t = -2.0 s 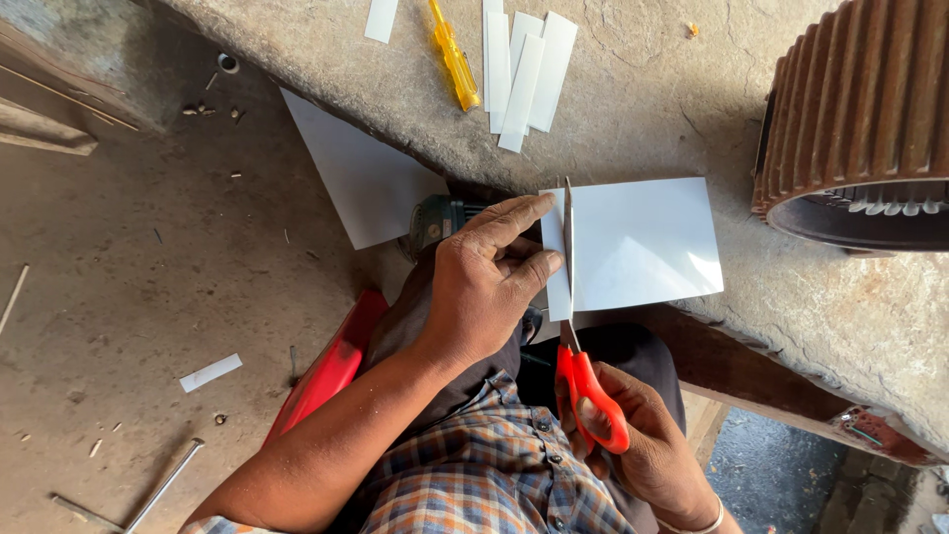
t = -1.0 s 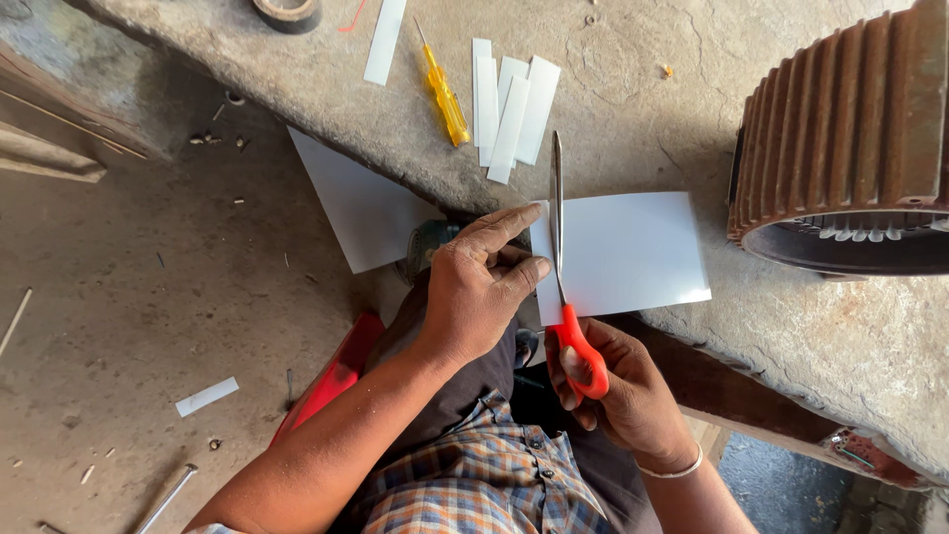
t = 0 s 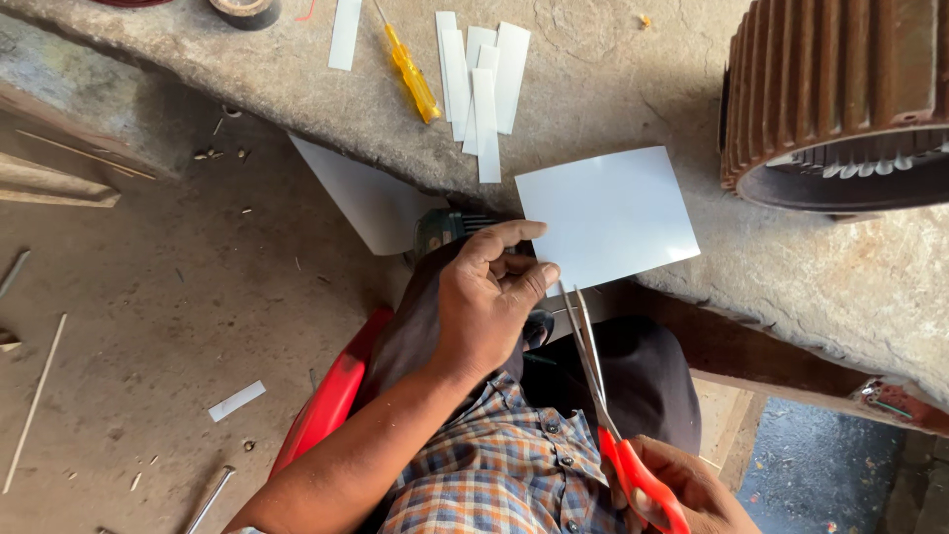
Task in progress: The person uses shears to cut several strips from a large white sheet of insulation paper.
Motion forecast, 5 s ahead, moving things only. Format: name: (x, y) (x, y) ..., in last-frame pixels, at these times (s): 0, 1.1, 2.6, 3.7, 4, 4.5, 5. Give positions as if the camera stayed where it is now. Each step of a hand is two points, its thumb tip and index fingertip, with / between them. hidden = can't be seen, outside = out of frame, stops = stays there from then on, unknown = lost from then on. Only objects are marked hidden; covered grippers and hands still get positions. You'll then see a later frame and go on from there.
red-handled shears: (605, 415) (574, 377) (564, 347) (552, 292) (547, 275) (541, 269) (544, 243)
white insulation paper sheet: (608, 220) (609, 231) (592, 234) (586, 219) (584, 212) (590, 208) (601, 184)
left hand: (552, 271)/(538, 234) (548, 283)/(544, 226) (541, 263)/(533, 203) (535, 254)/(522, 191) (530, 248)/(518, 185) (528, 242)/(513, 178) (527, 243)/(511, 177)
right hand: (642, 492)/(622, 491) (591, 438)/(573, 430) (578, 403)/(563, 405) (563, 342)/(546, 345) (559, 324)/(539, 325) (557, 319)/(539, 321) (568, 294)/(542, 291)

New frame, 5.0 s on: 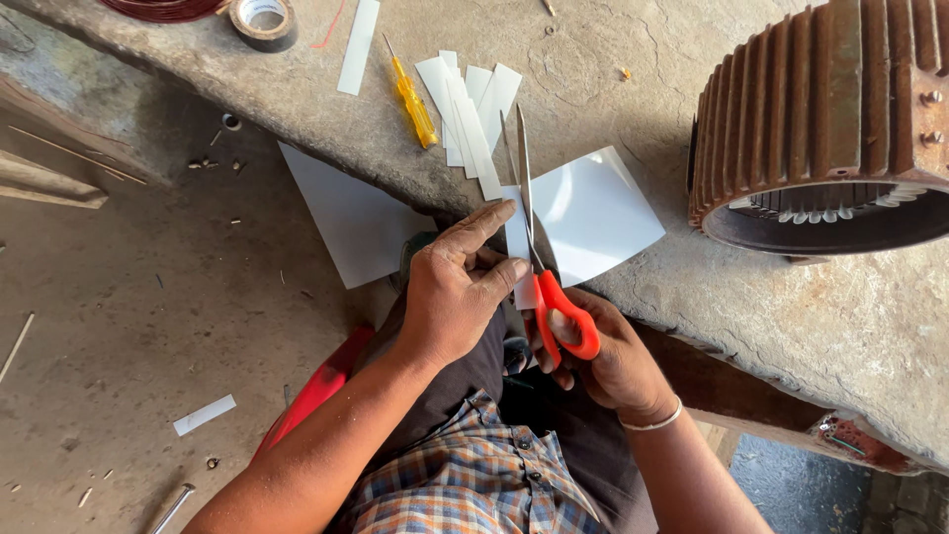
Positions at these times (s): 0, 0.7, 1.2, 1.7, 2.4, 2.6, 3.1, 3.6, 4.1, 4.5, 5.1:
red-handled shears: (537, 264) (579, 306) (633, 399) (573, 423) (560, 396) (559, 399) (562, 389) (564, 372) (560, 343) (563, 299) (575, 286)
white insulation paper sheet: (593, 217) (593, 217) (593, 217) (610, 261) (612, 267) (611, 267) (609, 273) (610, 277) (604, 271) (606, 251) (609, 232)
narrow white paper strip: (517, 248) (492, 158) (490, 148) stops
narrow white paper strip: hidden hidden hidden hidden hidden hidden hidden hidden (548, 273) (550, 254) (504, 182)
left hand: (522, 263)/(510, 201) (524, 202)/(502, 138) (552, 277)/(545, 248) (552, 298)/(549, 247) (549, 304)/(551, 249) (552, 301)/(551, 245) (554, 290)/(552, 234) (556, 295)/(555, 239) (550, 290)/(548, 233) (548, 271)/(545, 211) (507, 182)/(473, 114)
right hand: (558, 312)/(533, 310) (611, 365)/(566, 355) (656, 484)/(619, 451) (595, 490)/(570, 471) (574, 461)/(551, 452) (571, 460)/(550, 456) (573, 451)/(549, 442) (577, 430)/(554, 424) (577, 400)/(549, 394) (583, 354)/(549, 352) (594, 348)/(566, 345)

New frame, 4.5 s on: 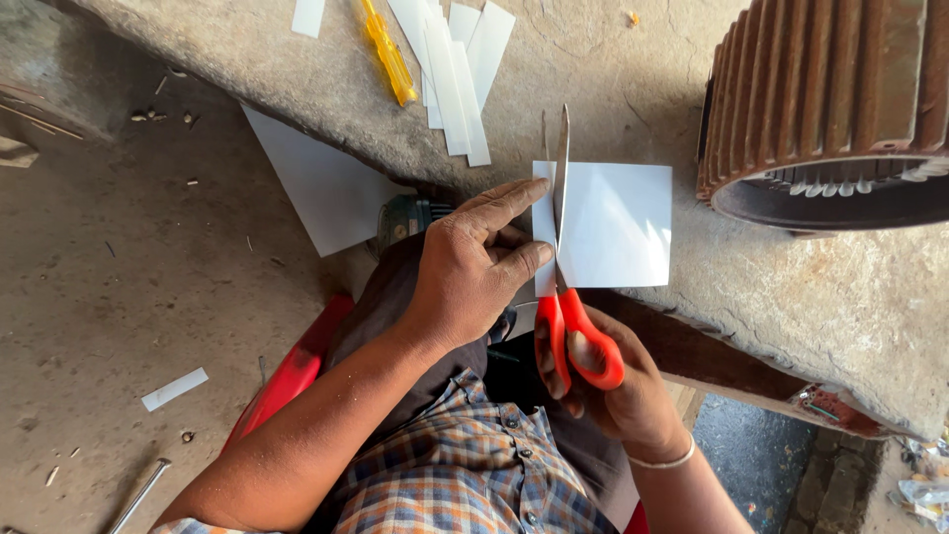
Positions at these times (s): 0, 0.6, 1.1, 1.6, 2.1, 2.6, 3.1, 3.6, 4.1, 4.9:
red-handled shears: (559, 279) (573, 265) (612, 374) (589, 425) (582, 426) (575, 411) (566, 385) (566, 388) (567, 381) (565, 358)
white insulation paper sheet: (607, 225) (609, 204) (609, 204) (610, 202) (592, 229) (595, 239) (600, 249) (601, 250) stops
narrow white paper strip: (544, 228) (495, 149) (474, 113) stops
left hand: (544, 249)/(540, 182) (500, 149)/(459, 68) (559, 243)/(511, 205) (563, 250)/(502, 222) (550, 284)/(550, 246) (552, 293)/(548, 238) (555, 304)/(553, 248) (555, 306)/(553, 248) (559, 292)/(554, 233) (558, 285)/(554, 222)
right hand: (581, 340)/(543, 334) (593, 333)/(562, 328) (634, 451)/(596, 421) (620, 504)/(587, 475) (605, 496)/(584, 472) (597, 482)/(576, 465) (582, 452)/(564, 444) (579, 451)/(560, 443) (581, 446)/(559, 434) (579, 418)/(557, 415)

